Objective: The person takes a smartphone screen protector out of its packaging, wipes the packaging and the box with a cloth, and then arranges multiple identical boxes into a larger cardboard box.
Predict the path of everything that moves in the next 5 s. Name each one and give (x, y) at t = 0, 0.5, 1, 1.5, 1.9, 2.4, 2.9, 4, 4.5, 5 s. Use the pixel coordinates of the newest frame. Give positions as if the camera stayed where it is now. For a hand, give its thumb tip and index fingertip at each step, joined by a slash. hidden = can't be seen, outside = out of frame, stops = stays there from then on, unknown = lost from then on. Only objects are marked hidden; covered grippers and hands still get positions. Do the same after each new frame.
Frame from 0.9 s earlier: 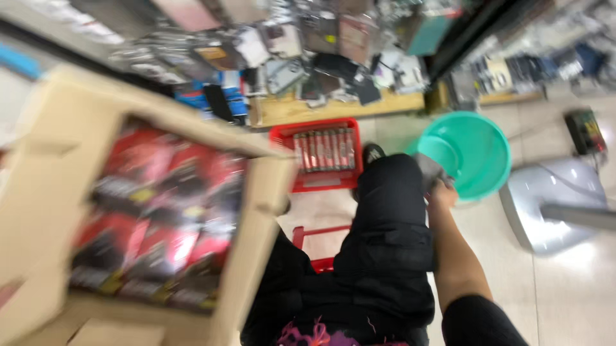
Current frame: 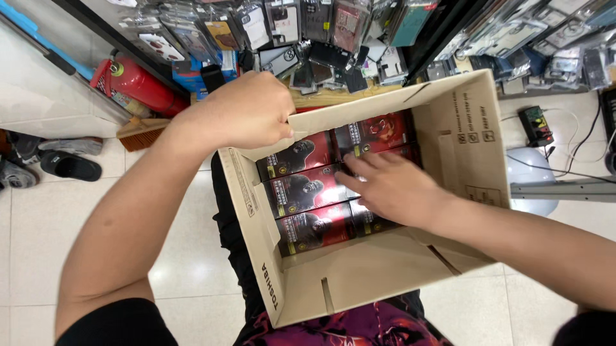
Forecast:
red screen protector box with lion picture: (373, 134) (366, 135) (376, 135) (374, 130) (376, 132) (391, 143) (376, 140) (376, 128) (374, 128) (368, 133)
left hand: (290, 132)/(256, 131) (292, 138)/(277, 134) (285, 142)/(275, 138) (290, 138)/(279, 133) (285, 137)/(273, 136) (279, 134)/(269, 132) (278, 140)/(271, 138) (283, 137)/(275, 136) (283, 138)/(276, 136) (288, 142)/(279, 145)
right hand: (363, 203)/(337, 179) (288, 220)/(286, 176) (344, 159)/(333, 149) (345, 158)/(336, 150) (345, 168)/(340, 163) (339, 182)/(338, 175) (354, 181)/(318, 161) (352, 148)/(344, 140) (357, 162)/(341, 140) (348, 164)/(361, 130)

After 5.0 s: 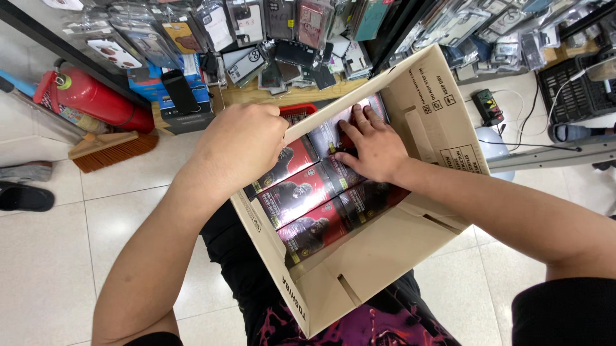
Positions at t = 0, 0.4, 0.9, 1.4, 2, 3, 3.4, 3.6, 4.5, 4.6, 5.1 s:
open Toshiba cardboard box: (356, 187) (355, 184) (354, 181) (345, 183) (175, 108) (163, 189) (176, 179) (174, 178) (177, 183) (177, 183) (174, 179)
red screen protector box with lion picture: (350, 125) (345, 127) (345, 123) (342, 123) (124, 10) (141, 193) (159, 169) (157, 169) (165, 166) stops
left hand: (278, 138)/(269, 142) (277, 133)/(268, 136) (279, 134)/(268, 136) (266, 131)/(253, 135) outside (130, 232)/(131, 235) (158, 212)/(154, 205) (223, 189)/(212, 184) (223, 220)/(215, 202) (226, 216)/(219, 210) (246, 168)/(220, 147)
right hand: (335, 157)/(342, 122) (339, 144)/(351, 105) (327, 152)/(323, 132) (341, 147)/(331, 127) (420, 135)/(412, 125) (364, 158)/(371, 137) (359, 152)/(366, 134) (356, 151)/(361, 133) (356, 154)/(364, 132) (354, 156)/(364, 131) (355, 123)/(365, 120)

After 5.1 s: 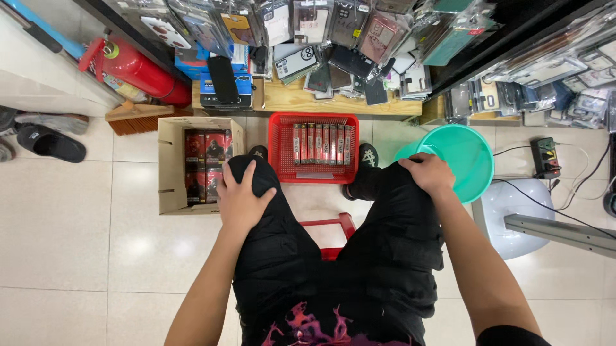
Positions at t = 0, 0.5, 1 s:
left hand: (273, 192)/(250, 163) (303, 168)/(296, 162) (296, 155)/(285, 153)
right hand: (398, 164)/(409, 160) (404, 181)/(411, 169) (408, 159)/(409, 152)

